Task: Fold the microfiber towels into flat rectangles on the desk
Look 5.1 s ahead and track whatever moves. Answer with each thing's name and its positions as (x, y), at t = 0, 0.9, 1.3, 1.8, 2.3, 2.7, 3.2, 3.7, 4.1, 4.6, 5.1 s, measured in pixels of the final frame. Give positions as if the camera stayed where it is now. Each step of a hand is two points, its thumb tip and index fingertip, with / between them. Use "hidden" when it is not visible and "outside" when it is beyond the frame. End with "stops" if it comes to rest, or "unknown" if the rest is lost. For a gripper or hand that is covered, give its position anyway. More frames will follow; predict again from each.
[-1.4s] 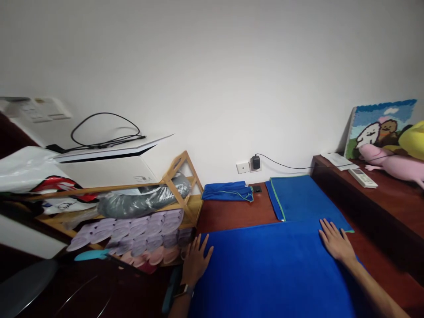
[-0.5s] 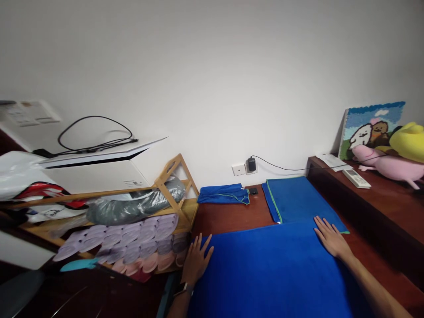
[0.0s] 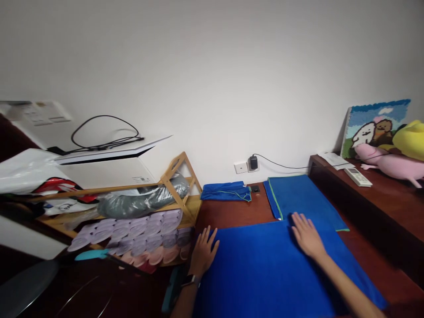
left hand: (216, 241)/(215, 229) (268, 263)/(272, 255) (372, 316)/(385, 301) (207, 267)/(208, 252) (202, 275)/(200, 258) stops
right hand: (292, 229)/(290, 216) (325, 228)/(320, 217) (326, 229)/(322, 218) (326, 230)/(323, 218) (219, 292)/(221, 267) (336, 272)/(332, 249) (259, 252)/(259, 235) (310, 233)/(309, 221) (324, 232)/(320, 218) (242, 246)/(241, 231) (324, 227)/(319, 217)

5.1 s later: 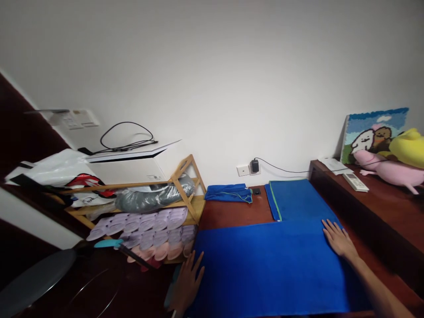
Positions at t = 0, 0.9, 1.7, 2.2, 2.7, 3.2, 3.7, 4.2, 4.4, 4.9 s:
plain blue microfiber towel: (273, 267) (273, 267) (255, 272) (221, 281) (221, 280) (214, 284) outside hidden outside (242, 238)
left hand: (201, 266)/(202, 251) (370, 305)/(372, 299) (308, 297)/(301, 297) outside outside (158, 302)/(164, 295) (116, 297)/(122, 292) outside (169, 253)/(174, 260) (232, 231)/(235, 222)
right hand: (322, 230)/(318, 221) (324, 230)/(319, 221) (289, 208)/(289, 213) (191, 238)/(195, 235) (199, 237)/(198, 239) (223, 222)/(227, 219) (306, 239)/(299, 221) (399, 311)/(391, 296) (300, 230)/(302, 230) (254, 224)/(257, 215)

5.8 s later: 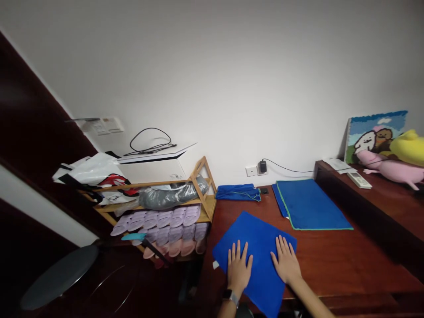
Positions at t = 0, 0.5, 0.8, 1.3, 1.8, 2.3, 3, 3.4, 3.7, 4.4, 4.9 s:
plain blue microfiber towel: (258, 256) (268, 266) (260, 257) stops
left hand: (248, 258)/(247, 243) (262, 252)/(261, 237) (261, 250)/(260, 236) (280, 235)/(277, 224) (235, 234)/(233, 225) (280, 234)/(277, 223) (237, 235)/(234, 225) (237, 234)/(233, 225) (270, 232)/(268, 221) (236, 237)/(233, 226) (235, 235)/(232, 225)
right hand: (271, 253)/(276, 238) (278, 240)/(278, 228) (279, 234)/(280, 223) (281, 236)/(282, 225) (279, 234)/(281, 223) (280, 235)/(279, 224) (280, 233)/(281, 222) (281, 235)/(282, 224) (281, 236)/(281, 224) (281, 236)/(283, 225) (284, 248)/(285, 235)

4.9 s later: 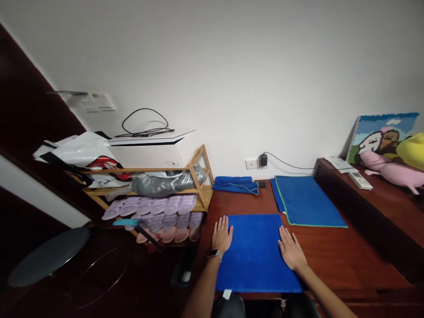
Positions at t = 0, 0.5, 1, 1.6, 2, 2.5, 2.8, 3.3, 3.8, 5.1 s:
plain blue microfiber towel: (256, 251) (256, 251) (256, 251) (256, 251) (256, 251) (256, 251) (256, 251) (256, 251) (256, 251) (306, 167)
left hand: (230, 226)/(228, 216) (267, 247)/(263, 232) (229, 241)/(226, 229) (282, 258)/(281, 242) (217, 264)/(217, 248) (292, 256)/(291, 239) (235, 252)/(232, 239) (225, 294)/(225, 273) (213, 297)/(223, 288) (278, 173)/(280, 172)
right hand: (278, 241)/(279, 229) (280, 242)/(280, 229) (276, 238)/(277, 226) (282, 256)/(281, 241) (281, 254)/(282, 239) (277, 265)/(273, 247) (278, 258)/(277, 242) (289, 289)/(283, 270) (309, 296)/(292, 285) (340, 168)/(337, 166)

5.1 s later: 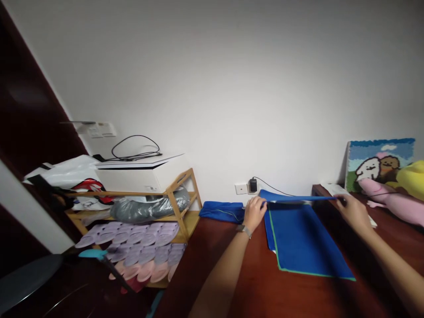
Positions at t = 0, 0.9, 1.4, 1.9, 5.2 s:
plain blue microfiber towel: (298, 197) (296, 225) stops
blue towel with green trim: (222, 214) (222, 214) (222, 214) (213, 235) (247, 302)
left hand: (265, 203)/(268, 202) (246, 264)/(251, 256) (205, 265)/(212, 257) (201, 262)/(206, 261) outside
right hand: (336, 200)/(333, 197) (330, 257)/(326, 249) (245, 225)/(243, 219) (218, 224)/(224, 225) outside

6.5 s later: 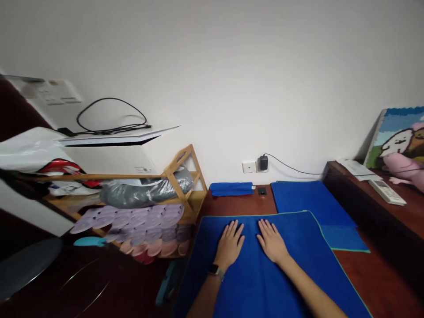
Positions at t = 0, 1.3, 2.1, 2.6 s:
left hand: (239, 238)/(241, 226) (215, 232)/(214, 220) (238, 228)/(241, 218) (211, 226)/(210, 216)
right hand: (259, 238)/(259, 224) (279, 223)/(278, 213) (253, 230)/(252, 219) (308, 221)/(308, 211)

